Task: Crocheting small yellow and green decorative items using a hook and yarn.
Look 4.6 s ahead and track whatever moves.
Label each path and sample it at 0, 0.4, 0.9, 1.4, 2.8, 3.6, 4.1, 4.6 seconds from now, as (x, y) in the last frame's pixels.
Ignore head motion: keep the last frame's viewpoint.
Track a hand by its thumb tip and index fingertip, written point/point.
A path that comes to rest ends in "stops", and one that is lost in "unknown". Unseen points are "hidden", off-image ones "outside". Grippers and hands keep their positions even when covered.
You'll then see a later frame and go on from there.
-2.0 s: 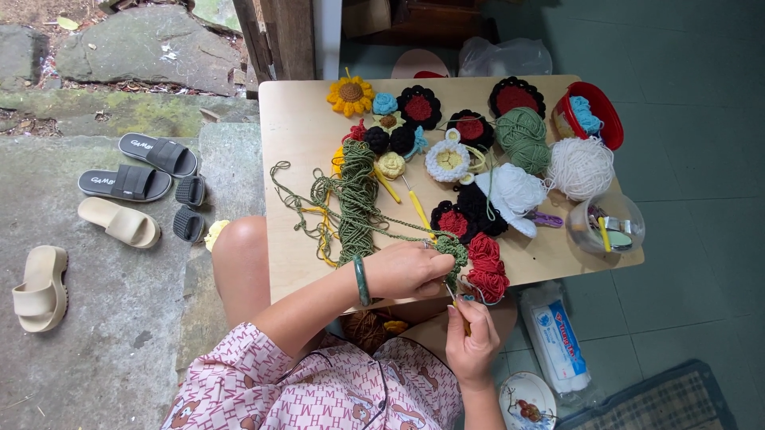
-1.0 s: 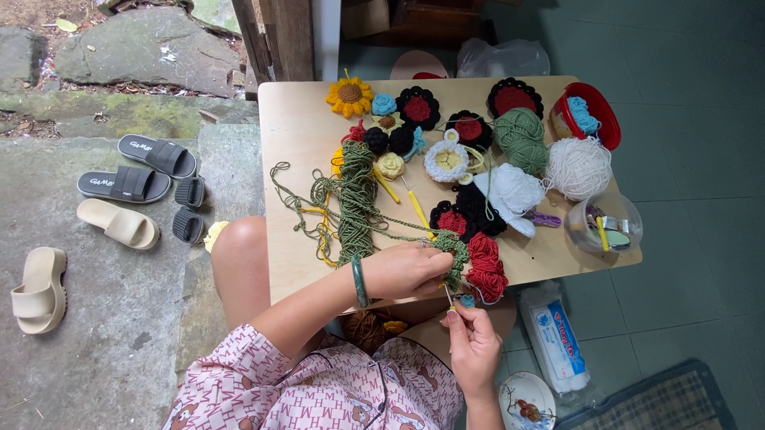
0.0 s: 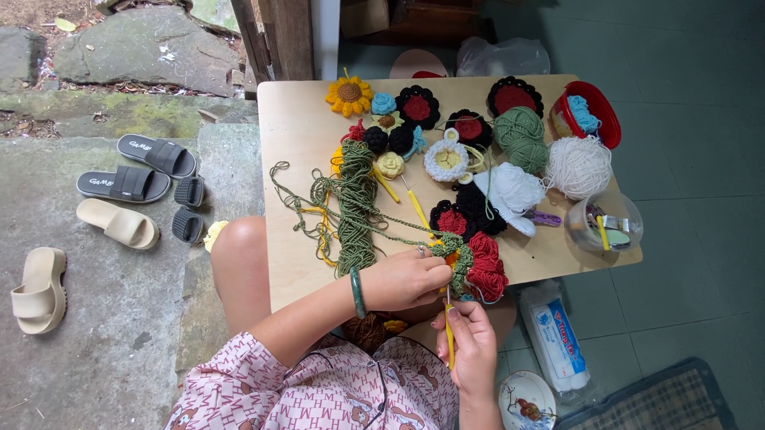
yellow-handled crochet hook: (449, 331) (446, 325) (443, 316) (444, 311) (463, 317) (459, 311) (464, 302) (470, 301)
left hand: (434, 294)/(438, 281) (438, 290)/(435, 277) (445, 276)/(436, 269) (449, 272)/(437, 266) (437, 272)/(460, 259) (447, 287)/(450, 270) (443, 284)/(450, 271) (438, 280)/(452, 273)
right hand: (454, 312)/(448, 305) (454, 313)/(444, 305) (447, 316)/(443, 309) (444, 315)/(445, 307) (464, 308)/(461, 278) (460, 304)/(457, 275) (465, 307)/(474, 280) (467, 311)/(475, 290)

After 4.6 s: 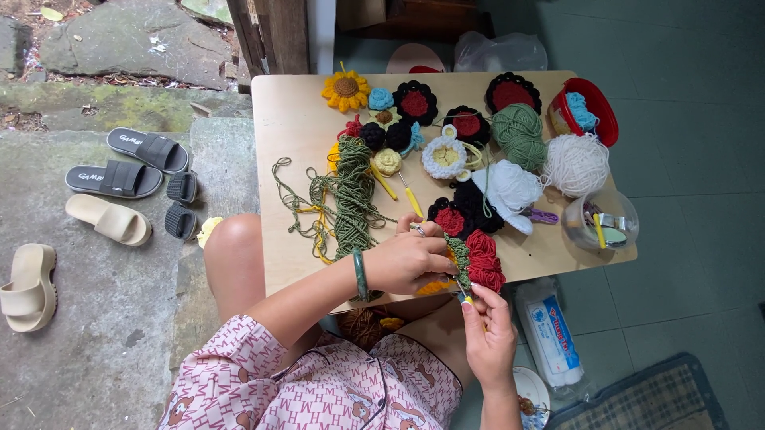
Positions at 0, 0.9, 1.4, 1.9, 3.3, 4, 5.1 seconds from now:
yellow and green crochet pineapple pouch: (452, 265) (455, 269) (456, 274) (454, 270) (426, 274) (430, 263) (423, 283)
yellow-handled crochet hook: (467, 300) (467, 298) (469, 305) (474, 308) (434, 283) (448, 288) (467, 283)
left hand: (435, 279)/(450, 272) (436, 281)/(448, 280) (434, 286)/(451, 287) (446, 284)/(456, 278) (420, 276)/(427, 271) (411, 259)/(419, 245) (428, 271)/(433, 259)
right hand: (464, 310)/(472, 289) (481, 322)/(472, 301) (486, 326)/(476, 307) (483, 318)/(476, 298) (432, 308)/(429, 285) (450, 287)/(450, 260) (470, 284)/(470, 257)

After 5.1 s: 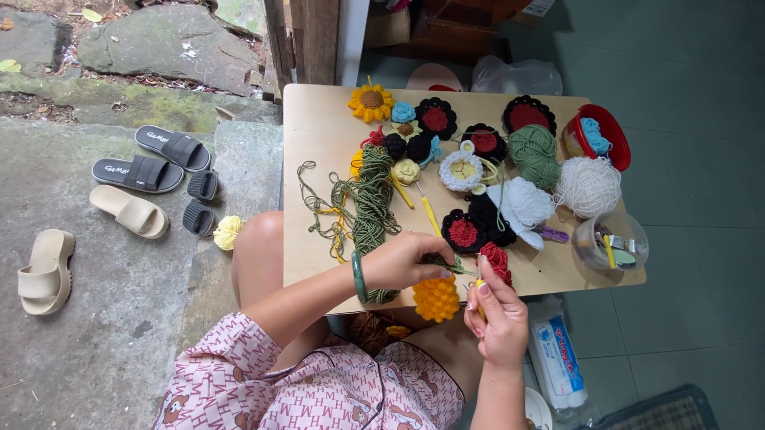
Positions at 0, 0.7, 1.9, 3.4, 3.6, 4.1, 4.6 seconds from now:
yellow and green crochet pineapple pouch: (438, 288) (437, 271) (426, 290) (444, 284) (443, 286) (439, 263) (444, 254)
yellow-handled crochet hook: (480, 290) (485, 286) (446, 309) (482, 309) (492, 311) (480, 278) (468, 275)
left hand: (443, 276)/(448, 264) (435, 262)/(440, 256) (441, 250)/(436, 250) (445, 249)/(445, 249) (447, 246)/(444, 247) (430, 246)/(431, 240) (418, 264)/(418, 249)
right hand: (483, 291)/(484, 264) (464, 278)/(461, 273) (431, 297)/(431, 292) (459, 296)/(455, 294) (466, 297)/(464, 298) (453, 271)/(452, 273) (445, 267)/(442, 269)

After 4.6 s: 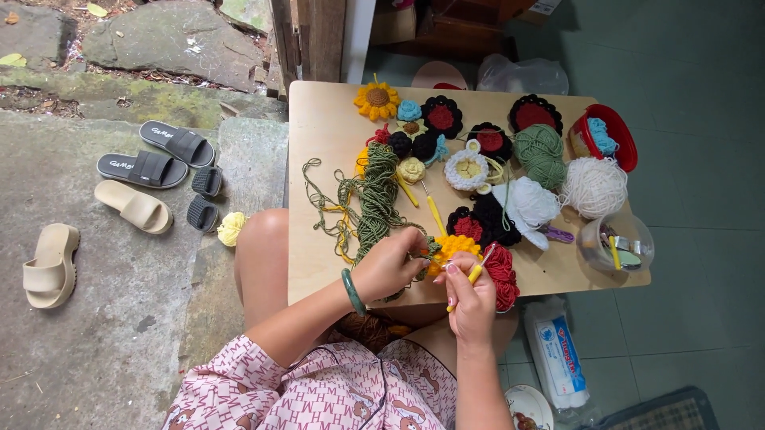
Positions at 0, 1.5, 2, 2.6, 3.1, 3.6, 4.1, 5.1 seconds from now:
yellow and green crochet pineapple pouch: (451, 253) (454, 211) (447, 211) (437, 198) (432, 191) stops
yellow-handled crochet hook: (475, 275) (460, 248) (473, 272) (530, 274) (533, 251) (528, 269) stops
purple thread snips: (558, 235) (558, 235) (558, 235) (558, 235) (558, 235) (553, 229) (587, 255) (429, 299)
olive green yarn skein: (377, 209) (377, 209) (377, 209) (377, 209) (382, 238) (386, 217) (379, 211) (369, 210)
left hand: (424, 263)/(425, 248) (427, 236)/(432, 241) (420, 227)/(425, 229) (399, 215)/(407, 206) (369, 218)/(382, 212) (411, 275)/(402, 264) (425, 259)/(417, 258) (440, 193)/(452, 193)
right hand: (452, 267)/(449, 269) (439, 254)/(451, 242) (445, 264)/(440, 257) (531, 283)/(539, 279) (529, 264)/(538, 253) (554, 247)/(556, 228) (589, 270)/(595, 251) (418, 300)/(424, 291)

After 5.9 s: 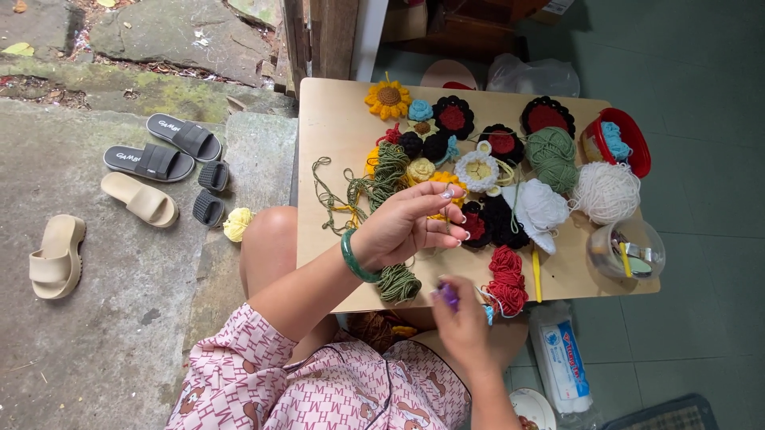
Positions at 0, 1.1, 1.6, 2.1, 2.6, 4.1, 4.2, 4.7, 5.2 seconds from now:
yellow and green crochet pineapple pouch: (445, 188) (432, 199) (429, 197) (429, 204) (432, 226) (448, 204) (449, 206) (439, 187) (439, 214)
purple thread snips: (448, 294) (446, 272) stops
left hand: (444, 196)/(456, 192) (410, 219)/(407, 218) (413, 216)/(410, 218) (412, 218)/(411, 216) (418, 231)/(426, 222) (435, 188)/(439, 185) (433, 193)/(443, 189) (416, 182)/(435, 174) (421, 193)/(440, 181)
right hand: (434, 298)/(443, 278) (423, 219)/(420, 219) (426, 223)/(422, 212) (433, 226)/(434, 220) (494, 243)/(496, 241) (475, 300)/(469, 287) (459, 305)/(454, 293) (500, 390)/(501, 385) (532, 389)/(537, 376)

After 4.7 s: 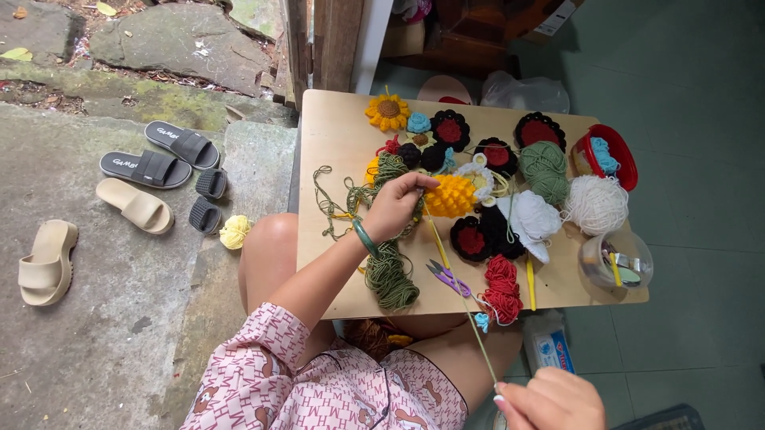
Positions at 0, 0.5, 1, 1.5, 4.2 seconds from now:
yellow and green crochet pineapple pouch: (443, 197) (446, 222) (429, 259) (433, 340) (465, 271)
left hand: (417, 192)/(436, 185) (423, 202)/(441, 191) (438, 226)/(463, 202) (464, 325)/(506, 308) (323, 6)/outside
right hand: (500, 397)/(502, 392) (531, 397)/(536, 383) (567, 385)/(565, 381) (446, 329)/(473, 297) (432, 292)/(512, 233)

